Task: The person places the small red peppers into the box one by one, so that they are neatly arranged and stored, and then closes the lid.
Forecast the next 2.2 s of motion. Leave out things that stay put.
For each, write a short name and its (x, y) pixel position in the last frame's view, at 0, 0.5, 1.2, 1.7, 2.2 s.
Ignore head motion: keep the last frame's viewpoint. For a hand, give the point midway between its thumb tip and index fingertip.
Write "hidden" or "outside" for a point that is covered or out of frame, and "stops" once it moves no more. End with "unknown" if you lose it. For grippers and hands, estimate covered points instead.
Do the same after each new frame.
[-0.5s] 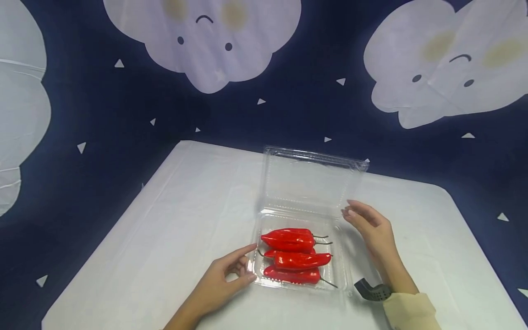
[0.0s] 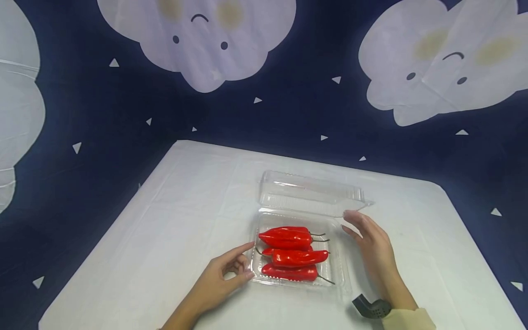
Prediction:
clear plastic box with hinged lid: (304, 229) (301, 243) (297, 248) stops
left hand: (255, 259) (254, 258) (246, 249) (249, 252) (251, 253)
right hand: (357, 216) (356, 227) (350, 238) (354, 252) (354, 269)

